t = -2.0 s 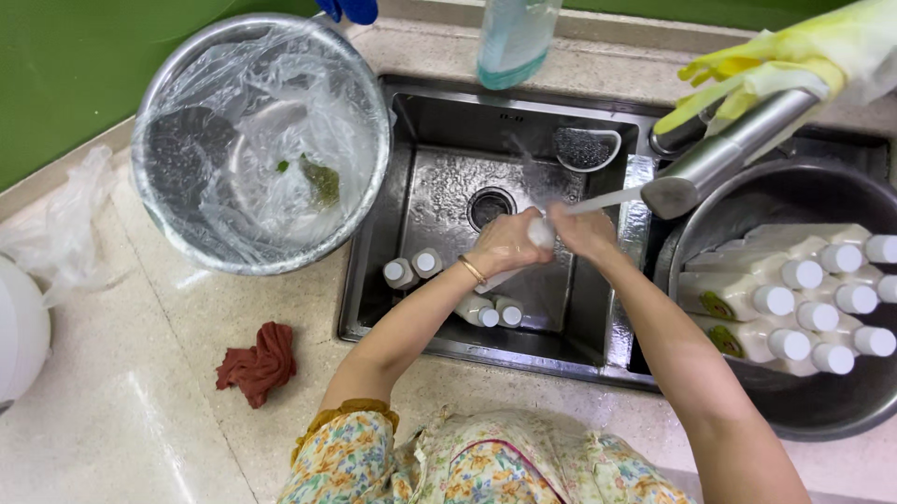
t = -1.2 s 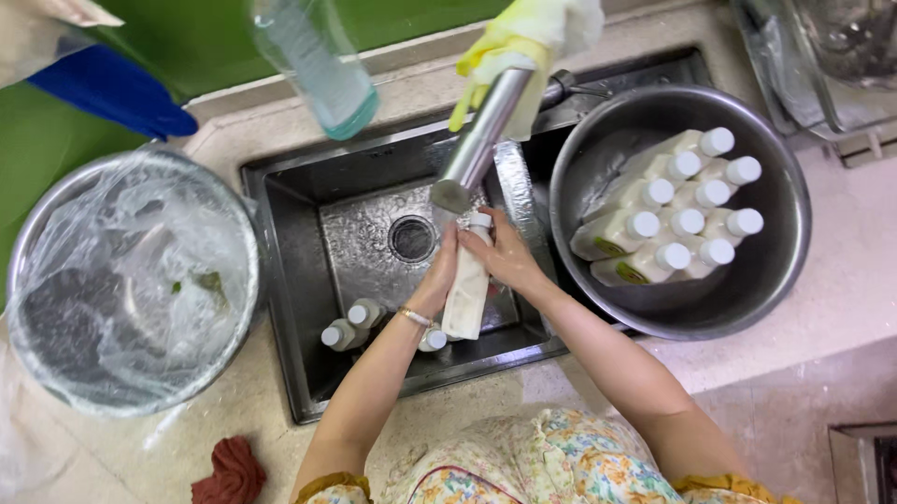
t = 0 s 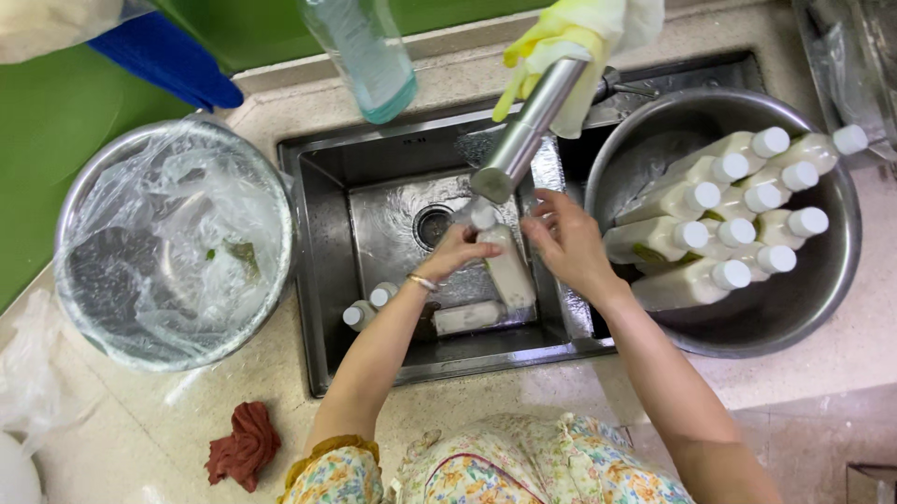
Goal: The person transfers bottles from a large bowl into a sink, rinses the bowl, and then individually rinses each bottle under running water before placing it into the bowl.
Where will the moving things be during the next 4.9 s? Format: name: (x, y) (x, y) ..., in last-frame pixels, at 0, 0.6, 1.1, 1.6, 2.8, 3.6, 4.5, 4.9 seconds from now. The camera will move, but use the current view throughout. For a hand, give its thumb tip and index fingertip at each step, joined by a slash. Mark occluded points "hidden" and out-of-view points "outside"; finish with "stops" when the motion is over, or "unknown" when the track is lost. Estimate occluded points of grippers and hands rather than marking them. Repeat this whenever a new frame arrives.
white-capped bottle of milky drink: (690, 284) (690, 284) (690, 284) (690, 284) (690, 284) (690, 284) (690, 284) (730, 273)
white-capped bottle of milky drink: (505, 262) (455, 283) (452, 281) (476, 285) (690, 298) stops
white-capped bottle of milky drink: (469, 318) (469, 318) (469, 318) (469, 318) (472, 298) (448, 278) (475, 263) (648, 215)
left hand: (498, 250)/(498, 237) (488, 260)/(471, 231) (486, 260)/(466, 233) (509, 252)/(502, 245) (487, 286)/(498, 273) (476, 276)/(465, 247) (493, 238)/(490, 236) (654, 255)/(645, 185)
right hand: (530, 226)/(539, 200) (465, 203)/(485, 211) (464, 210)/(480, 224) (496, 228)/(518, 220) (484, 227)/(495, 219) (462, 219)/(484, 228) (657, 244)/(672, 230) (748, 255)/(774, 230)

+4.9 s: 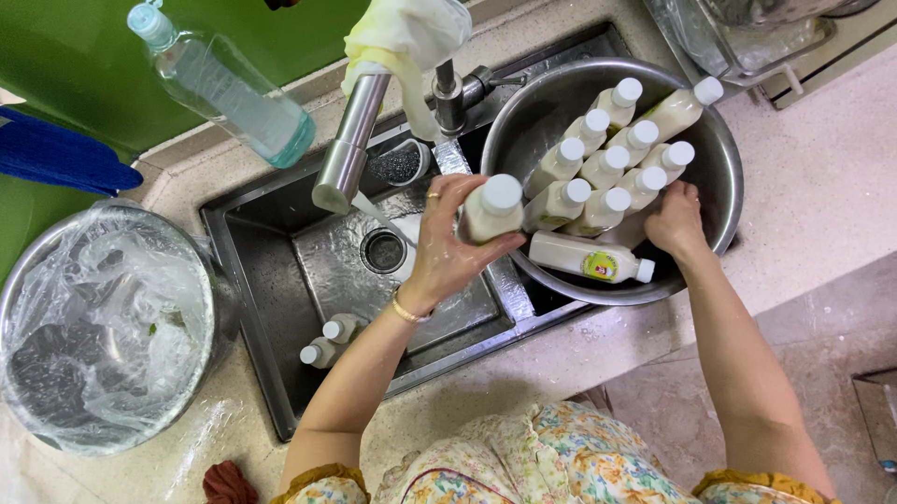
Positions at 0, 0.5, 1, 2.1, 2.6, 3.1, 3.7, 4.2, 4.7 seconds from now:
white-capped bottle of milky drink: (491, 210) (527, 177) (537, 164) (521, 198) stops
white-capped bottle of milky drink: (341, 329) (341, 329) (341, 329) (342, 330) (405, 297) (386, 309) (381, 283) (374, 274) (391, 274)
left hand: (520, 242)/(486, 182) (534, 199)/(519, 154) (548, 195)/(518, 136) (349, 337)/(334, 319) (393, 290)/(395, 262) (393, 272)/(391, 258) (399, 283)/(379, 255) (385, 274)/(373, 244) (377, 237)/(389, 236)
right hand: (654, 206)/(669, 177) (655, 239)/(664, 198) (638, 230)/(671, 189) (585, 253)/(606, 236) (355, 271)/(365, 251) (374, 248)/(402, 250) (383, 237)/(404, 243) (372, 245)/(384, 249) (370, 238)/(376, 235)

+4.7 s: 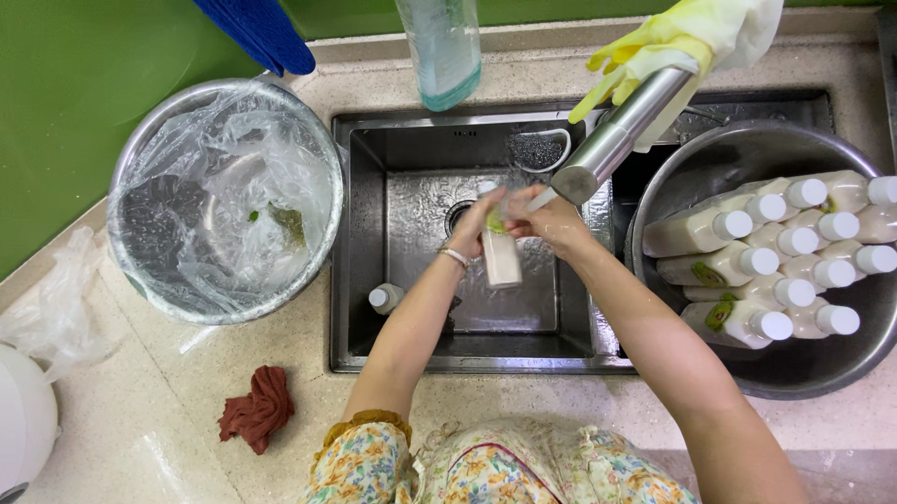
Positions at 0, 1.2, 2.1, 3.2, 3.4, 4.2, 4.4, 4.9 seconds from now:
white-capped bottle of milky drink: (500, 245) (718, 261) (708, 293) stops
white-capped bottle of milky drink: (385, 298) (399, 293) (501, 249) (476, 279) (480, 278) (530, 246) (510, 250) (489, 257)
metal faucet lever: (693, 97) (693, 97) (693, 97) hidden hidden hidden hidden (703, 125)
left hand: (507, 204)/(512, 208) (404, 294)/(394, 278) (504, 210)/(516, 213) (506, 268)/(501, 254) (514, 271)/(509, 253) (523, 199)/(530, 203) (516, 208)/(518, 215) (501, 221)/(507, 221)
right hand: (509, 204)/(511, 202) (704, 261)/(791, 239) (515, 251)/(520, 242) (507, 220)/(512, 229) (514, 213)/(520, 232) (565, 197)/(564, 192) (656, 143)/(667, 131) (689, 123)/(719, 127)

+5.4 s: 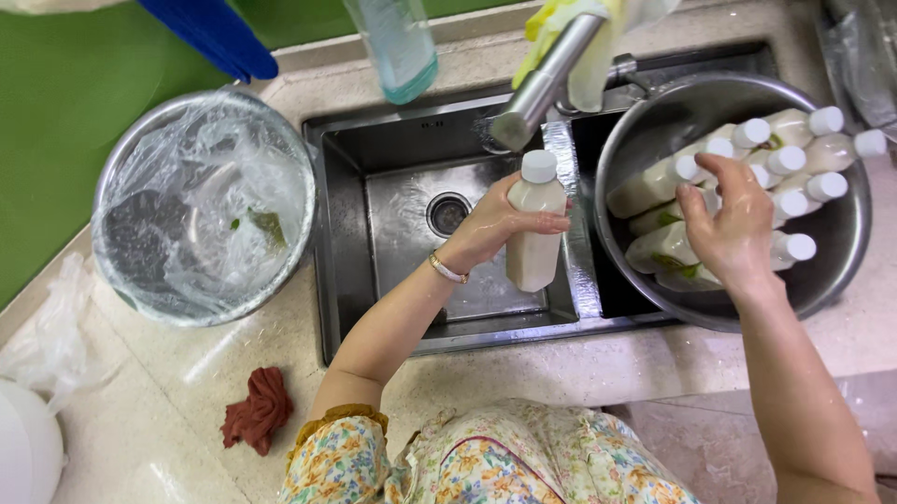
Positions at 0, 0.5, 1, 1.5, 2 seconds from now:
white-capped bottle of milky drink: (694, 277) (694, 277) (694, 277) (694, 277) (708, 292)
white-capped bottle of milky drink: (534, 224) (719, 210) (698, 245) stops
large steel bowl: (732, 202) (733, 209) (775, 211) (793, 209) (793, 209)
left hand: (562, 228)/(562, 194) (749, 248)/(730, 180) (717, 254)/(692, 201) (737, 298)/(755, 248) (728, 315)/(744, 274)
right hand: (685, 189)/(700, 159) (876, 256)/outside outside (823, 296)/(829, 281) (757, 310)/(777, 282)

